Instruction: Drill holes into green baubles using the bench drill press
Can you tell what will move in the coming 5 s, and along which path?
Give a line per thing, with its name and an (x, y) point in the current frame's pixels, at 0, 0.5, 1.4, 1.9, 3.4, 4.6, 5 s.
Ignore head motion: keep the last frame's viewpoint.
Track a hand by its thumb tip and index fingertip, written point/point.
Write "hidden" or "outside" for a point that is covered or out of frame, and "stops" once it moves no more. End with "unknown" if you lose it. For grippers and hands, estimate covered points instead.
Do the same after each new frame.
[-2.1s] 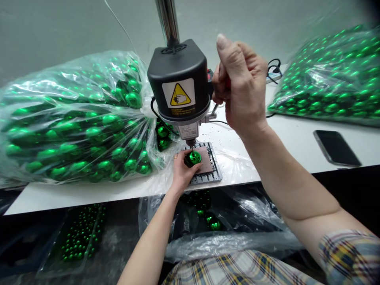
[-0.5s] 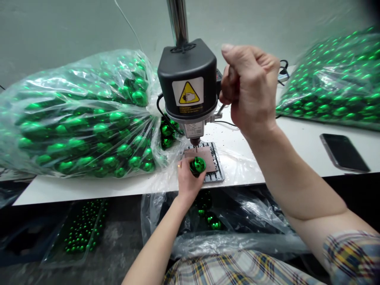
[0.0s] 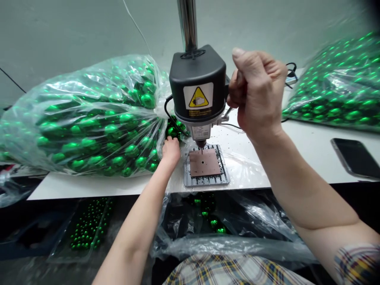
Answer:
drill press feed lever: (229, 112) (229, 111) (230, 111) (230, 111) (231, 111) hidden (229, 123)
shiny green bauble: (172, 133) (181, 146) (194, 153) (200, 157) stops
right hand: (243, 29)/(245, 86) (249, 28)/(245, 86) (251, 30)/(249, 84) (238, 42)/(249, 83) (239, 40)/(250, 82) unknown

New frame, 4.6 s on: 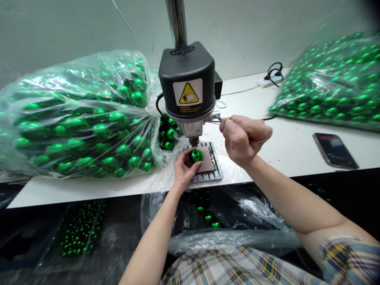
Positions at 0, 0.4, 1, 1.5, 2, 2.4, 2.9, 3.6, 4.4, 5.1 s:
drill press feed lever: hidden (220, 120) (218, 108) (217, 107) (219, 109) (220, 108) (221, 108) (223, 107) (221, 108) (218, 119)
shiny green bauble: (197, 157) (197, 156) (207, 195) hidden hidden hidden hidden hidden hidden hidden
shiny green bauble: hidden hidden (166, 133) (166, 133) (179, 157) (176, 163) (194, 156) (195, 153) (199, 155) (197, 156)
left hand: (202, 161)/(194, 150) (201, 161)/(193, 150) (208, 188)/(201, 174) (173, 140)/(169, 129) (174, 155)/(179, 153) (171, 155)/(181, 156) (197, 160)/(189, 150) (195, 155)/(191, 147) (205, 160)/(196, 148) (203, 160)/(196, 149)

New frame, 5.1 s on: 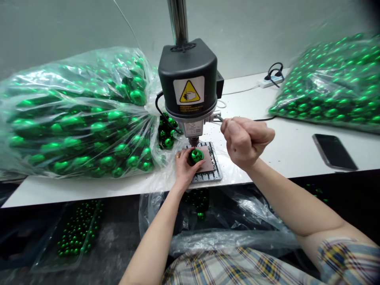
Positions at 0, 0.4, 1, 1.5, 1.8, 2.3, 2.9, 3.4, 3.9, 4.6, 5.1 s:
drill press feed lever: (219, 119) (218, 117) (219, 109) (221, 107) (222, 106) (222, 108) (221, 108) (218, 116) (218, 114) (218, 110) (217, 108)
shiny green bauble: hidden (167, 143) (167, 143) (168, 140) (173, 144) (187, 156) (196, 157) (196, 157) (196, 157) (193, 159) hidden
left hand: (203, 160)/(195, 148) (203, 160)/(194, 149) (184, 163)/(185, 157) (171, 147)/(174, 138) (167, 140)/(171, 137) (189, 157)/(182, 150) (200, 162)/(192, 151) (201, 162)/(193, 150) (201, 162)/(193, 150) (200, 164)/(191, 155) (171, 140)/(173, 134)
right hand: (226, 126)/(242, 146) (230, 106)/(239, 136) (229, 44)/(235, 91) (232, 43)/(235, 90) (237, 39)/(236, 90) (237, 38)/(237, 90) (238, 38)/(238, 88) (233, 90)/(237, 129) unknown

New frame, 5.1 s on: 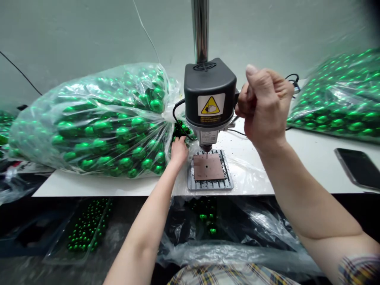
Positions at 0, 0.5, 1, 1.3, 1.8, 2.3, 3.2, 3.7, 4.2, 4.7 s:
drill press feed lever: (235, 119) (238, 118) (237, 119) (238, 118) (239, 118) (239, 118) (238, 121) (236, 127) (235, 133) (238, 119)
shiny green bauble: hidden (181, 140) (194, 164) (190, 164) (197, 160) (206, 163) (207, 162) (207, 163) (207, 163) (212, 186)
left hand: (183, 146)/(186, 140) (187, 142)/(184, 135) (188, 160)/(188, 156) (187, 158)/(186, 155) (199, 161)/(192, 155) (209, 169)/(205, 156) (213, 167)/(205, 157) (213, 168)/(205, 158) (213, 169)/(205, 158) (215, 186)/(210, 177)
right hand: (251, 62)/(253, 101) (249, 66)/(255, 102) (253, 63)/(254, 101) (254, 64)/(255, 100) (256, 61)/(256, 99) (257, 61)/(256, 98) (251, 80)/(255, 114) (252, 118)/(253, 147) (236, 147)/(254, 164) (252, 66)/(252, 106)

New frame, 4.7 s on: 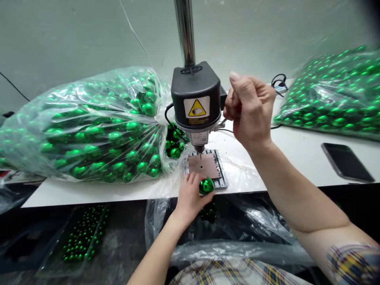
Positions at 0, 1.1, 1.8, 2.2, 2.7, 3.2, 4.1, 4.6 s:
drill press feed lever: (224, 120) (224, 121) (225, 121) (225, 120) (222, 127) (224, 130) (225, 118) (225, 116)
shiny green bauble: (175, 153) (187, 158) (193, 164) (201, 163) (202, 163) (202, 163) (200, 163) (202, 161)
left hand: (209, 186)/(205, 177) (181, 155)/(182, 154) (199, 166)/(188, 157) (205, 168)/(198, 157) (206, 168)/(199, 156) (206, 169)/(199, 156) (206, 167)/(197, 157) (208, 166)/(200, 156)
right hand: (232, 71)/(236, 107) (236, 71)/(238, 107) (237, 70)/(240, 105) (236, 70)/(239, 105) (238, 110)/(240, 141) (229, 141)/(244, 158) (229, 55)/(236, 96) (218, 56)/(232, 85)

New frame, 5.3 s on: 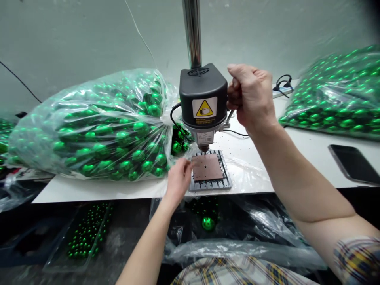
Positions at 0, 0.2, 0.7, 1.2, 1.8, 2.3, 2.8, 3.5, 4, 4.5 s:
drill press feed lever: (230, 116) (230, 116) (230, 116) (231, 116) (231, 118) (228, 128) (229, 124) (230, 118) stops
shiny green bauble: (177, 148) (176, 146) (188, 159) (201, 162) (205, 163) (206, 163) (206, 163) (203, 171) hidden hidden
left hand: (195, 166)/(194, 168) (182, 150)/(185, 146) (181, 153)/(190, 154) (204, 163)/(198, 156) (210, 167)/(203, 156) (210, 167)/(203, 156) (211, 167)/(203, 156) (209, 177)/(201, 168) (188, 148)/(188, 143) unknown
right hand: (226, 62)/(238, 87) (228, 60)/(239, 86) (230, 57)/(239, 86) (228, 56)/(241, 85) (236, 55)/(243, 92) (244, 113)/(246, 142) unknown

